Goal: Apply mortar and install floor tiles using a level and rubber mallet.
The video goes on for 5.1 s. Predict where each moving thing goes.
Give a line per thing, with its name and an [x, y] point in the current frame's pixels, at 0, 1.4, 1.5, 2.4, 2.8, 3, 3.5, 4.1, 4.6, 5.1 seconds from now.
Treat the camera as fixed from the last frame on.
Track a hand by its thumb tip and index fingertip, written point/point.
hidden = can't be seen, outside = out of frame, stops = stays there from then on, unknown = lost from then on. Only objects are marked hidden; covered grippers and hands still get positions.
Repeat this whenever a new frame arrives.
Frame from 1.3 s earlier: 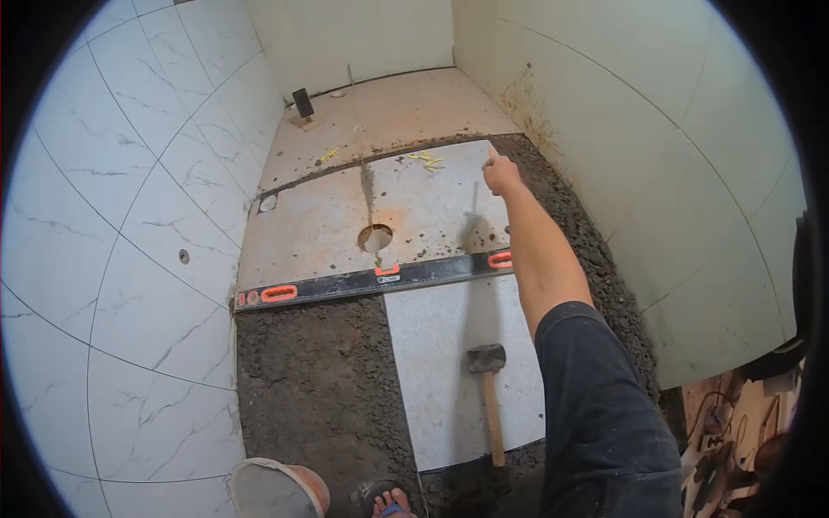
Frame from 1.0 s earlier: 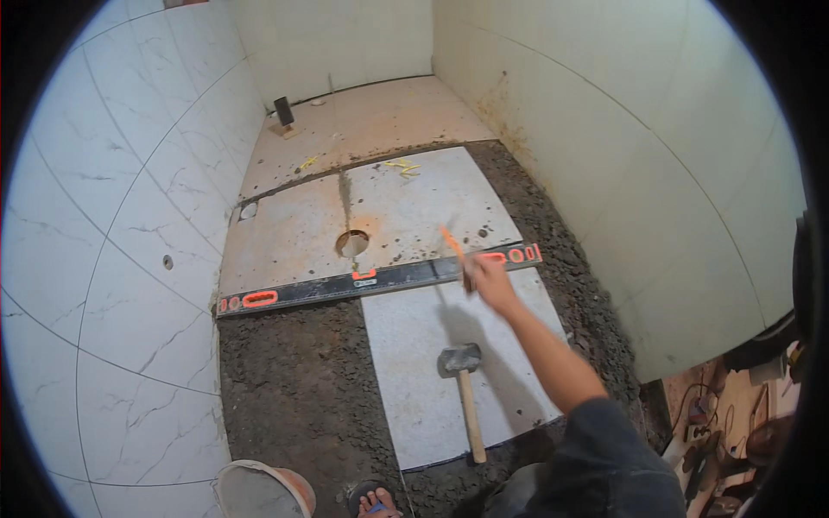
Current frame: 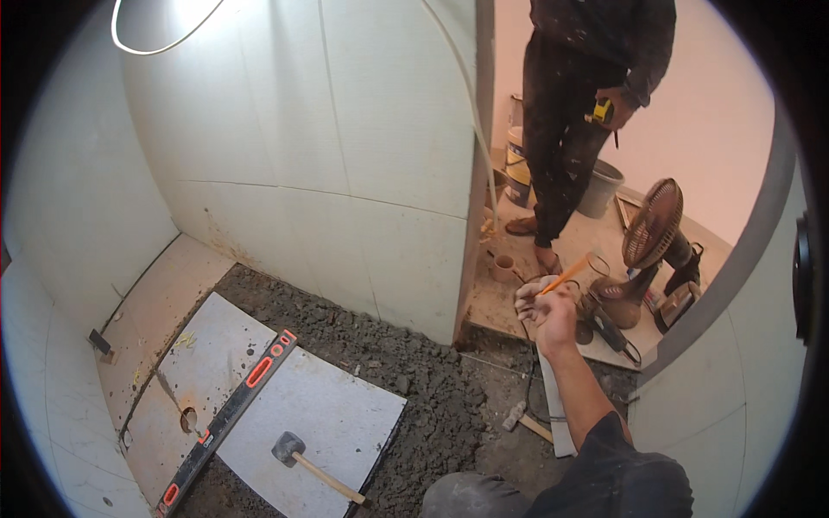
black and orange spirit level: [214, 436] [214, 436] [214, 436] [213, 439] [212, 435] [199, 436] [241, 469] [263, 457] [369, 431] [378, 413]
rubber mallet with wooden handle: [306, 461] [306, 461] [306, 461] [419, 458] [534, 484] [533, 488] [529, 499] stops
left hand: outside outside outside [212, 465]/[186, 443] [198, 465]/[184, 447] [179, 470]/[162, 449] [217, 493]/[202, 473] [244, 479]/[227, 460] [350, 452]/[336, 439] [360, 437]/[346, 423]
right hand: [541, 299]/[543, 290] [521, 252]/[513, 253] [458, 331]/[451, 330] [454, 478]/[465, 466] outside outside [466, 441]/[467, 430] outside [518, 404]/[518, 399] [509, 316]/[512, 312]

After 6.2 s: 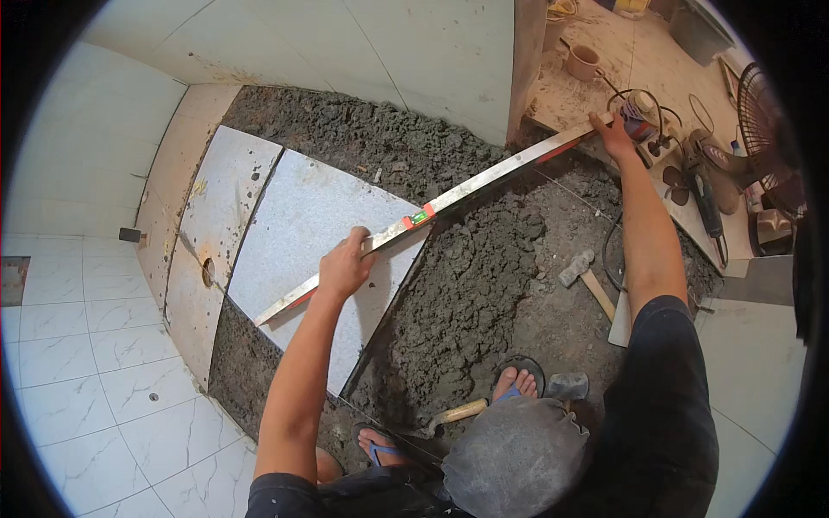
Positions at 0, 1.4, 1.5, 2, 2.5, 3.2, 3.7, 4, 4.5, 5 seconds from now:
black and orange spirit level: [421, 218] [390, 202] [391, 203] [393, 205] [394, 209] [387, 213] [425, 217] stops
left hand: [375, 256]/[365, 235] [324, 272]/[320, 258] [324, 274]/[321, 258] [325, 284]/[316, 260] [319, 294]/[313, 279] [301, 303]/[296, 290] [293, 304]/[295, 292] [291, 302]/[295, 293] [291, 298]/[291, 285] [300, 293]/[297, 286]

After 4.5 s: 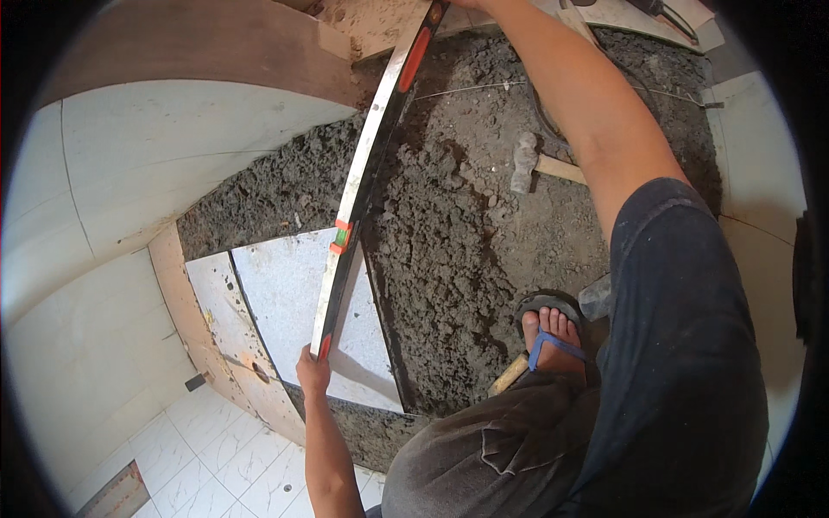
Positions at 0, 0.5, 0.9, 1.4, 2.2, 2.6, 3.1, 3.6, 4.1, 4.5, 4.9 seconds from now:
black and orange spirit level: [345, 237] [344, 237] [343, 237] [345, 232] [339, 233] [338, 197] [360, 126] [368, 110] [366, 108] [346, 124] [328, 132]
left hand: [318, 358]/[312, 348] [320, 350]/[316, 345] [323, 345]/[316, 348] [323, 348]/[316, 346] [320, 355]/[314, 357] [325, 342]/[317, 354] [337, 306]/[329, 296] [345, 304]/[332, 282] [349, 327]/[332, 308] [344, 338]/[337, 323] [339, 341]/[332, 321]

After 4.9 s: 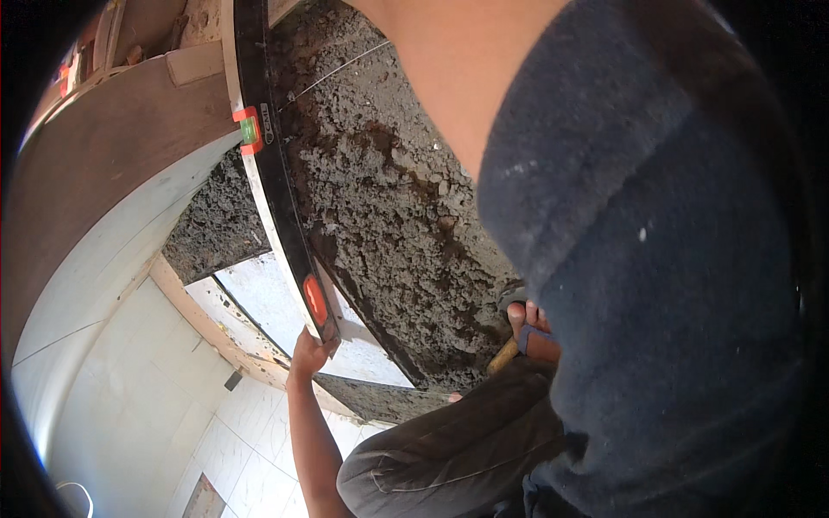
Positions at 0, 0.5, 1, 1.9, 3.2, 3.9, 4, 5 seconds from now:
black and orange spirit level: [258, 129] [258, 128] [248, 131] [251, 128] [274, 113] [273, 59] [279, 41] [272, 16]
left hand: [335, 339]/[323, 319] [332, 332]/[318, 329] [315, 326]/[306, 318] [325, 329]/[317, 327] [342, 339]/[329, 325] [339, 326]/[326, 314] [337, 319]/[325, 311] [323, 298]/[301, 290]

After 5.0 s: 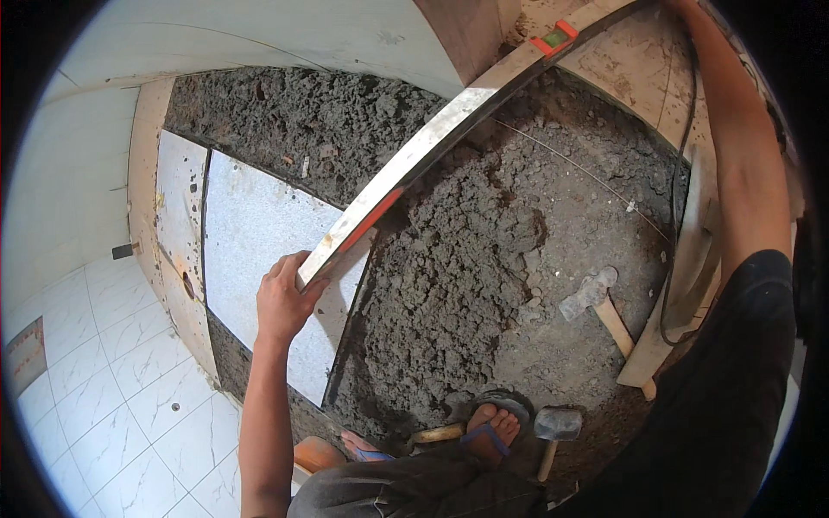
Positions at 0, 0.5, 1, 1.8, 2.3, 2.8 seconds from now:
left hand: [322, 282]/[306, 256] [322, 285]/[307, 247] [323, 284]/[308, 237] [323, 281]/[312, 258] stops

